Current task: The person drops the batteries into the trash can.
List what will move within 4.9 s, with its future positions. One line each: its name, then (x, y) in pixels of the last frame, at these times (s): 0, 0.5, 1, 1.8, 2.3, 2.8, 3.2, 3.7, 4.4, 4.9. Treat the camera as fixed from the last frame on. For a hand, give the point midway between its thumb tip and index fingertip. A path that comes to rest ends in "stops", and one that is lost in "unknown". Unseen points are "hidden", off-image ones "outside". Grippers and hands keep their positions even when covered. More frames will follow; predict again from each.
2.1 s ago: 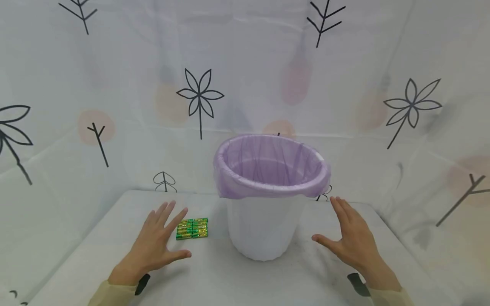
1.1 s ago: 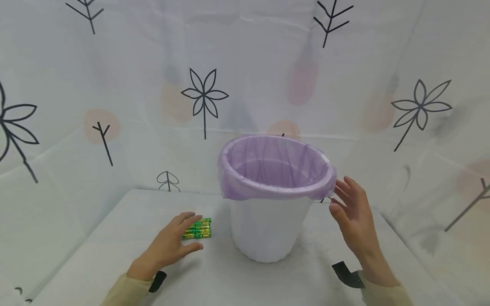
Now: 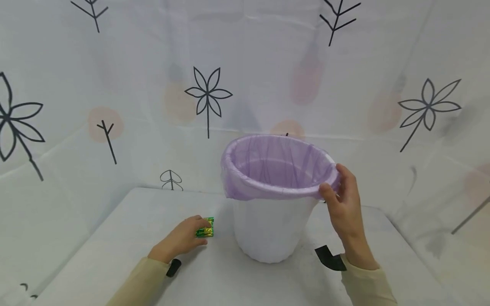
green and gold battery: (206, 235) (206, 235) (209, 237) (211, 240) (216, 239) (219, 232) (233, 198) (258, 166) (272, 162) (270, 166)
left hand: (215, 237) (217, 240) (218, 242) (220, 244) (224, 243) (227, 238) (242, 203) (264, 169) (278, 167) (277, 169)

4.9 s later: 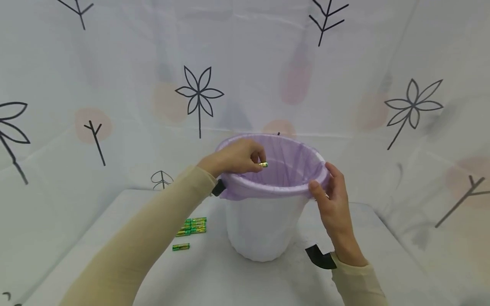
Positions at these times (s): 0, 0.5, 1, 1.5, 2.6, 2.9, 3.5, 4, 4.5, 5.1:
green and gold battery: (181, 247) (181, 247) (181, 247) (181, 247) (181, 247) (181, 247) (181, 247) (183, 249) (186, 256) (186, 257)
left hand: (270, 168) (270, 167) (252, 159) (221, 174) (201, 242) (195, 247) (192, 252) (193, 255) (194, 260) (195, 260)

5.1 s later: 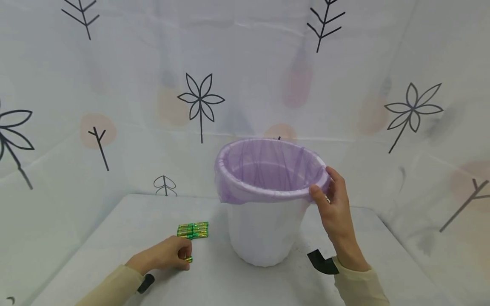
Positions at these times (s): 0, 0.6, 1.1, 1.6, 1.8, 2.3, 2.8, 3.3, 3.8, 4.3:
green and gold battery: (188, 260) (186, 248) (188, 214) (194, 180) (200, 169) (233, 157) (258, 161) (268, 165) (267, 169) hidden
left hand: (196, 264) (195, 253) (194, 220) (200, 186) (206, 176) (239, 164) (265, 166) (274, 171) stops

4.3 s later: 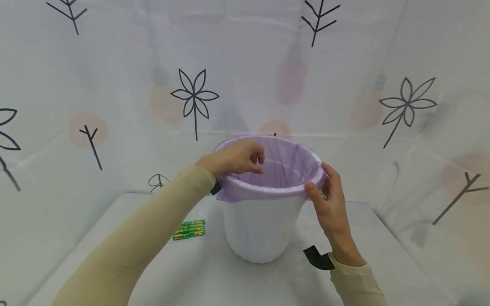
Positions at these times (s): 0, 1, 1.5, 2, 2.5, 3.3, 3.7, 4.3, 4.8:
green and gold battery: (197, 233) (197, 233) (197, 233) (197, 233) (197, 233) (200, 232) (203, 237) (204, 240) (204, 242)
left hand: (268, 169) (215, 167) (207, 197) (206, 219) (205, 230) (207, 237) (211, 243) stops

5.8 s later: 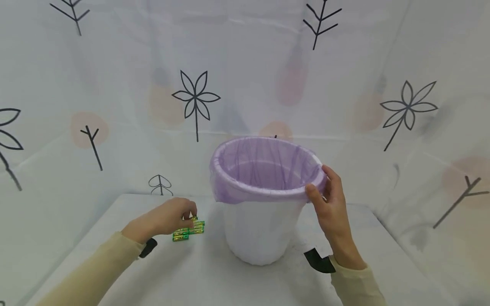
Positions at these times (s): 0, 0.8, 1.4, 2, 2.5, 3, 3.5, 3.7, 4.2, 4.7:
green and gold battery: (192, 219) (200, 163) (247, 158) (262, 166) (264, 169) hidden hidden hidden hidden hidden
left hand: (200, 223) (208, 169) (255, 163) (269, 171) (272, 172) (271, 172) (267, 168) (260, 164) (236, 164) (214, 184)

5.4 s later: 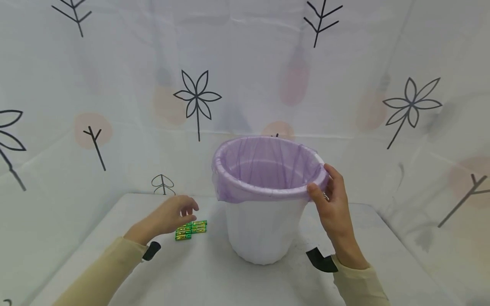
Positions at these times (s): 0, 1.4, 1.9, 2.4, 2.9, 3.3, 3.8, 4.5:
green and gold battery: (183, 237) (186, 241) (188, 244) (188, 244) (191, 236) (194, 219) (195, 194) (216, 156)
left hand: (203, 217) (195, 246) (195, 249) (195, 249) (199, 240) (201, 224) (202, 199) (223, 161)

